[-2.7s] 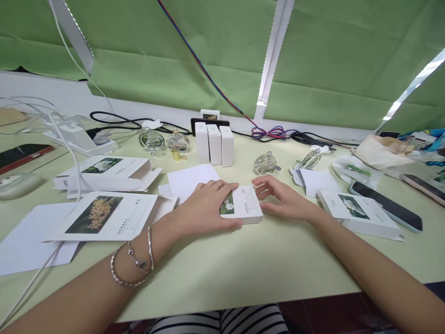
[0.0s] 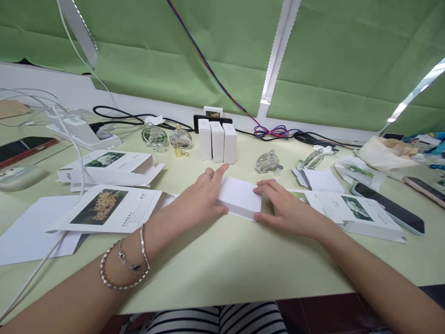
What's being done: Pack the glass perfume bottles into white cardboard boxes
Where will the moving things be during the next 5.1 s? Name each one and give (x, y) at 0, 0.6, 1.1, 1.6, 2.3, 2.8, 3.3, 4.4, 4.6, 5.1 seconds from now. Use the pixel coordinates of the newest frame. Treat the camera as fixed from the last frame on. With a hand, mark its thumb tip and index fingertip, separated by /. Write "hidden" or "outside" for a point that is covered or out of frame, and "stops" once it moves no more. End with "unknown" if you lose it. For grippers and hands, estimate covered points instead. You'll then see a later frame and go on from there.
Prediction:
plain white cardboard insert: (240, 197) (239, 195) (239, 195) (244, 184) (249, 156) (246, 167) (238, 197) stops
left hand: (226, 206)/(228, 167) (214, 200)/(223, 173) (213, 200)/(224, 177) (220, 184)/(222, 156) (251, 202)/(244, 188) (215, 180)/(209, 159) (208, 198)/(218, 181) (209, 196)/(219, 188) (214, 207)/(226, 187) (215, 206)/(226, 190)
right hand: (257, 214)/(254, 194) (255, 215)/(253, 195) (255, 217)/(253, 194) (261, 203)/(261, 183) (272, 183)/(281, 156) (266, 190)/(270, 169) (257, 218)/(251, 197) (258, 220)/(252, 198) (263, 215)/(251, 198) (264, 208)/(254, 200)

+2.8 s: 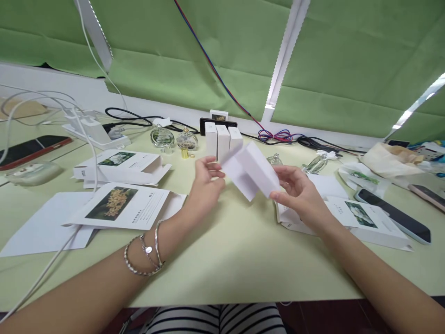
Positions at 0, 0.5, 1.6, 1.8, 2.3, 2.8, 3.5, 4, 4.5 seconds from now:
plain white cardboard insert: (252, 170) (242, 199) (243, 201) (243, 201) (244, 202) (243, 199) (243, 199) (245, 192) (250, 166)
left hand: (221, 182)/(216, 161) (213, 199)/(223, 183) (214, 197)/(224, 190) (219, 208)/(231, 189) (220, 207)/(231, 192) (222, 205)/(233, 192) (225, 205)/(231, 193) (227, 165)/(222, 156) (249, 183)/(232, 166)
right hand: (270, 192)/(274, 173) (261, 220)/(255, 199) (262, 222)/(256, 200) (267, 217)/(255, 201) (268, 211)/(258, 203) (265, 211)/(257, 202) (256, 220)/(258, 202) (258, 214)/(263, 197) (268, 199)/(273, 180)

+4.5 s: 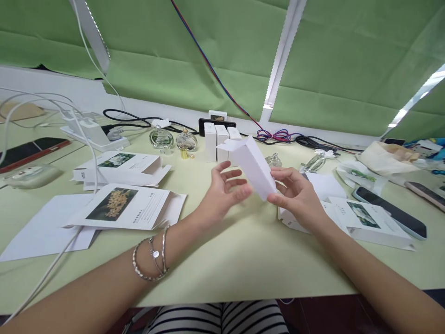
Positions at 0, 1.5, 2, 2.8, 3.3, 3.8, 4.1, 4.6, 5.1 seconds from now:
white perfume box with white flower print: (309, 213) (266, 204) (269, 202) (273, 199) (266, 198) (246, 193) (225, 166) (223, 168) (224, 171)
plain white cardboard insert: (250, 165) (230, 179) (234, 182) (240, 193) (252, 187) (244, 182) (228, 164) (226, 159) (227, 160)
left hand: (250, 182)/(232, 165) (264, 211)/(266, 205) (258, 228)/(262, 196) (267, 254)/(276, 216) (248, 195)/(247, 200) (246, 187)/(241, 172) (232, 174)/(209, 146) (237, 177)/(202, 140) (255, 212)/(272, 191)
right hand: (268, 197)/(273, 179) (258, 234)/(256, 174) (257, 226)/(258, 173) (266, 235)/(263, 170) (284, 205)/(257, 183) (261, 189)/(250, 188) (282, 173)/(284, 163) (274, 173)/(279, 159) (282, 173)/(282, 162)

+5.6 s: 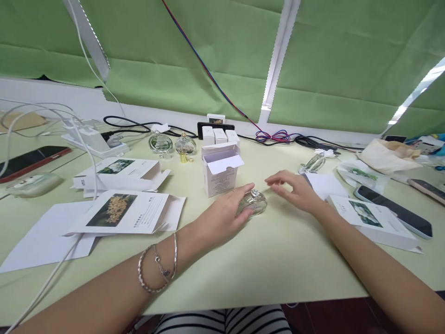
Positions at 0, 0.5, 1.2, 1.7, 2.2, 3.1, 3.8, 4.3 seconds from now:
round glass perfume bottle: (252, 202) (253, 204) (258, 210) (256, 210) stops
small spray nozzle: (273, 189) (272, 190) (260, 198) (260, 197) (260, 199) (260, 199) (259, 200) (263, 196)
left hand: (251, 209)/(254, 186) (250, 208)/(255, 187) (255, 216)/(264, 195) (256, 217)/(264, 197) (257, 218)/(264, 199) (257, 217)/(264, 198) (257, 217)/(263, 199) (256, 217)/(262, 196)
right hand: (271, 188)/(266, 184) (273, 185)/(270, 186) (268, 197)/(259, 195) (271, 197)/(260, 199) (270, 199)/(260, 201) (269, 200)/(261, 202) (269, 200)/(262, 201) (283, 178)/(278, 165)

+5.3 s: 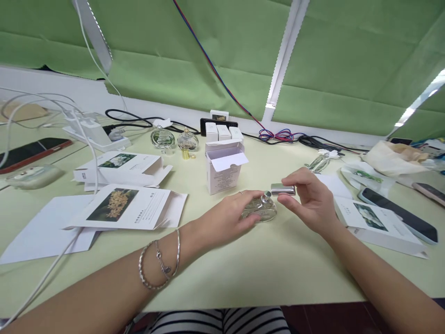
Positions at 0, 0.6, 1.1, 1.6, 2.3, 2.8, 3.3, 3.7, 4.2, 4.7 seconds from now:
silver perfume cap: (283, 189) (268, 194) (265, 191) (264, 193) stops
left hand: (260, 216)/(268, 196) (259, 216)/(268, 195) (256, 213)/(261, 175) (255, 212)/(266, 181) (255, 212)/(266, 182) (255, 214)/(266, 185) stops
right hand: (280, 195)/(281, 181) (276, 201)/(273, 193) (267, 214)/(264, 182) (266, 214)/(265, 179) (266, 215)/(265, 181) stops

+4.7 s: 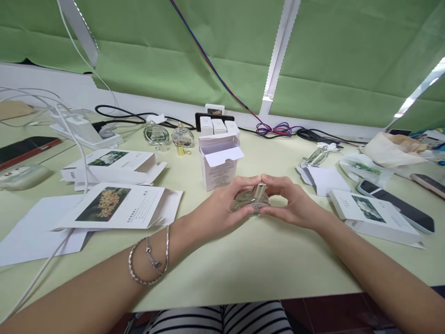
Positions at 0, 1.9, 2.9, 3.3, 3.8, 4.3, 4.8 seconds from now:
white perfume box with white flower print: (219, 167) (257, 187) (260, 184) (261, 185) (261, 186) (259, 186) (256, 184)
plain white cardboard insert: (224, 155) (260, 191) (261, 188) (265, 187) (268, 189) (266, 182) (257, 178)
round glass perfume bottle: (251, 201) (309, 186) (265, 186) (265, 181) (263, 184) (259, 180) hidden
silver perfume cap: (259, 191) (379, 207) (278, 180) (275, 179) (268, 178) (262, 177) hidden
left hand: (252, 209)/(261, 181) (249, 205)/(262, 180) (247, 203)/(254, 174) (248, 201)/(250, 170) (248, 203)/(250, 175) (247, 200)/(248, 172) (247, 200)/(250, 171)
right hand: (264, 210)/(261, 179) (306, 196)/(321, 166) (270, 216)/(279, 181) (276, 193)/(280, 174) (282, 191)/(285, 172) (286, 187)/(289, 182) (280, 183)/(271, 178)

